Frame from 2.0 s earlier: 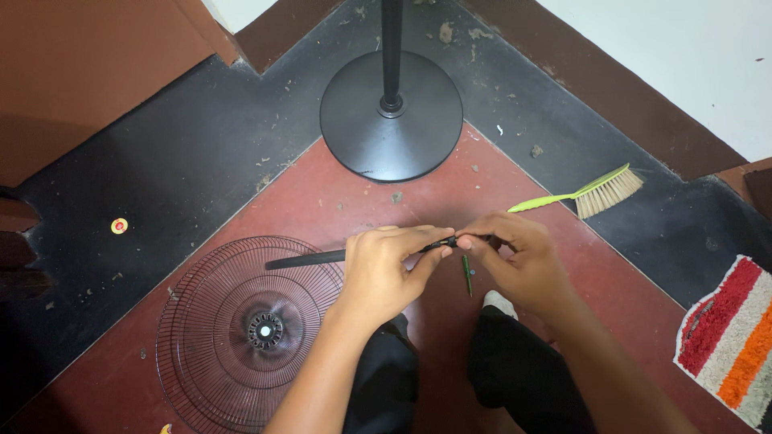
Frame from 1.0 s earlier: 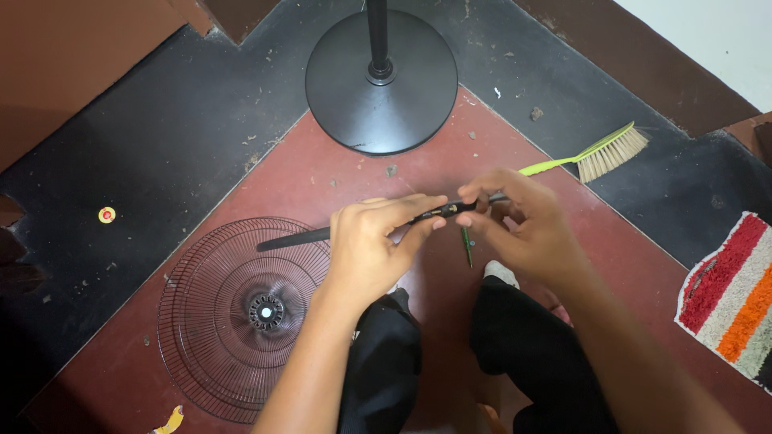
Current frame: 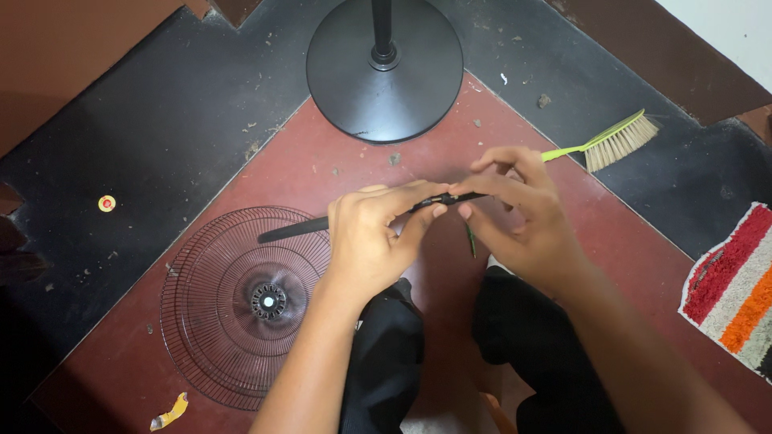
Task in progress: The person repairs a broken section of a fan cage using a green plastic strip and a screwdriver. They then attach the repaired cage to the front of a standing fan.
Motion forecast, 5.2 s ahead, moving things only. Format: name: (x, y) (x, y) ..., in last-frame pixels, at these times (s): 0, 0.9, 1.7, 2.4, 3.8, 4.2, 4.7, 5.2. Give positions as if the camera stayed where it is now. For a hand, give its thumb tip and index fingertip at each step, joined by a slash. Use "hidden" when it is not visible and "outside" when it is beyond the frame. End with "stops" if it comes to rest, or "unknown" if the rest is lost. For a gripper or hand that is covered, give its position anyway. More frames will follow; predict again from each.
black fan cage rim ring: (396, 211) (405, 202) (404, 202) (404, 203) (406, 202) (406, 202) (409, 203) (412, 196)
left hand: (439, 210)/(443, 187) (432, 205)/(433, 176) (432, 206)/(432, 177) (432, 204)/(433, 177) (431, 207)/(431, 178) (434, 206)/(434, 177) (435, 209)/(436, 181) (435, 211)/(439, 182)
right hand: (461, 215)/(454, 186) (489, 229)/(454, 189) (492, 219)/(457, 188) (479, 218)/(460, 178) (461, 207)/(446, 181) (458, 210)/(449, 193) (467, 206)/(457, 176) (466, 221)/(457, 190)

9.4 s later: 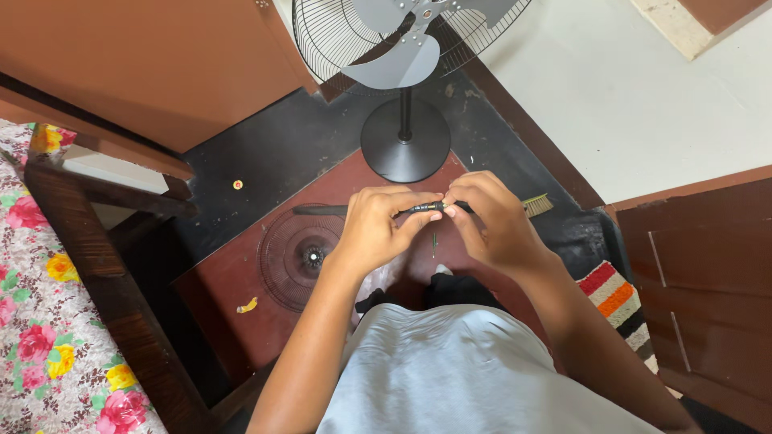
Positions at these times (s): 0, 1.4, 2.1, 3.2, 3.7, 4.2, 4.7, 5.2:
black fan cage rim ring: (413, 210) (418, 214) (424, 220) (430, 229) stops
left hand: (437, 215)/(439, 198) (443, 227)/(450, 208) (452, 223)/(455, 207) (447, 225)/(454, 211) (452, 223)/(457, 208) stops
right hand: (450, 209)/(451, 199) (462, 216)/(455, 223) (464, 204)/(468, 229) (463, 219)/(457, 237) (467, 216)/(459, 233) (464, 206)/(458, 228) (465, 206)/(462, 228) (465, 215)/(459, 232)

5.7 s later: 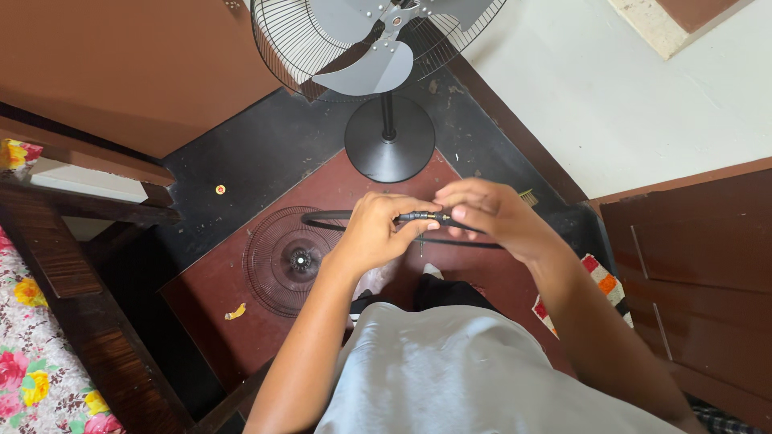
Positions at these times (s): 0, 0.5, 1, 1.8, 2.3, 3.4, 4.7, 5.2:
left hand: (432, 223)/(437, 208) (437, 224)/(437, 208) (438, 221)/(440, 204) (437, 222)/(439, 206) (440, 224)/(437, 207) (439, 236)/(438, 216) (441, 235)/(440, 218) (432, 221)/(429, 202)
right hand: (456, 214)/(444, 206) (452, 220)/(454, 210) (460, 222)/(459, 216) (451, 217)/(450, 210) (451, 216)/(455, 208) (453, 221)/(458, 219) (449, 228)/(456, 217) (449, 243)/(443, 220)

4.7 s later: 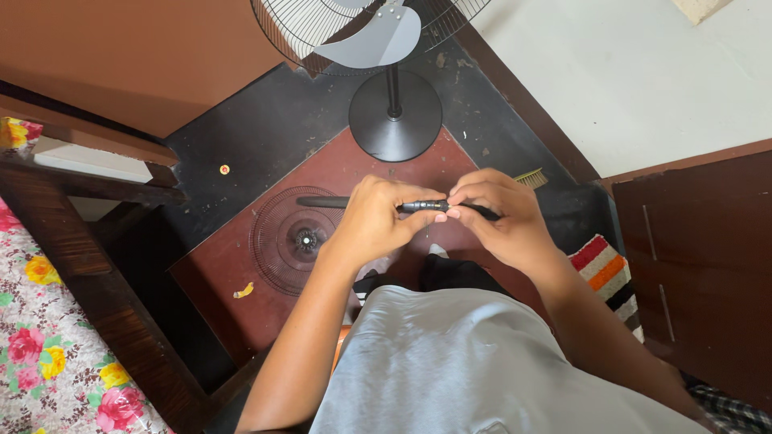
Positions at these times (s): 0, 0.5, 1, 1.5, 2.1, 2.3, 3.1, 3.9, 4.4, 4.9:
black fan cage rim ring: (416, 206) (412, 195) (404, 188) (404, 182) (404, 180) (410, 176) (421, 188) (410, 194) (412, 197) (444, 179)
left hand: (442, 218)/(441, 200) (433, 202)/(431, 183) (436, 184)/(433, 166) (437, 183)/(432, 165) (434, 173)/(430, 154) (430, 175)/(432, 154) (436, 180)/(428, 154) (429, 187)/(423, 166) (425, 199)/(423, 175) (422, 170)/(405, 163)
right hand: (451, 211)/(458, 199) (451, 226)/(445, 202) (436, 227)/(442, 175) (430, 206)/(432, 153) (439, 198)/(442, 141) (437, 207)/(434, 157) (448, 213)/(442, 165) (445, 188)/(442, 159) (460, 185)/(447, 169) (476, 147)/(463, 150)

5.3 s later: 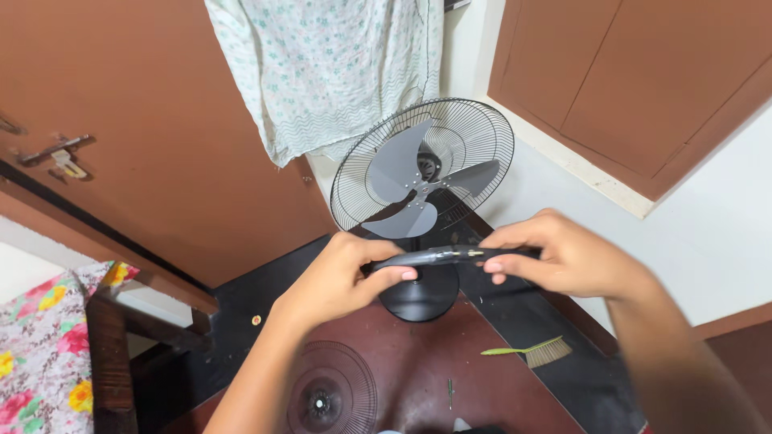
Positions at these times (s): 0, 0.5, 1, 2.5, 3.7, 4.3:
black fan cage rim ring: (449, 256) (474, 278) (443, 154) (426, 201) (428, 207) (424, 192)
left hand: (412, 275)/(402, 268) (431, 403)/(422, 371) (412, 359)/(416, 344) (443, 303)/(444, 292) (444, 321)/(443, 313) (433, 292)/(426, 277)
right hand: (495, 266)/(481, 263) (548, 384)/(540, 362) (516, 351)/(488, 337) (490, 287)/(473, 280) (503, 121)/(507, 96) (477, 102)/(468, 94)

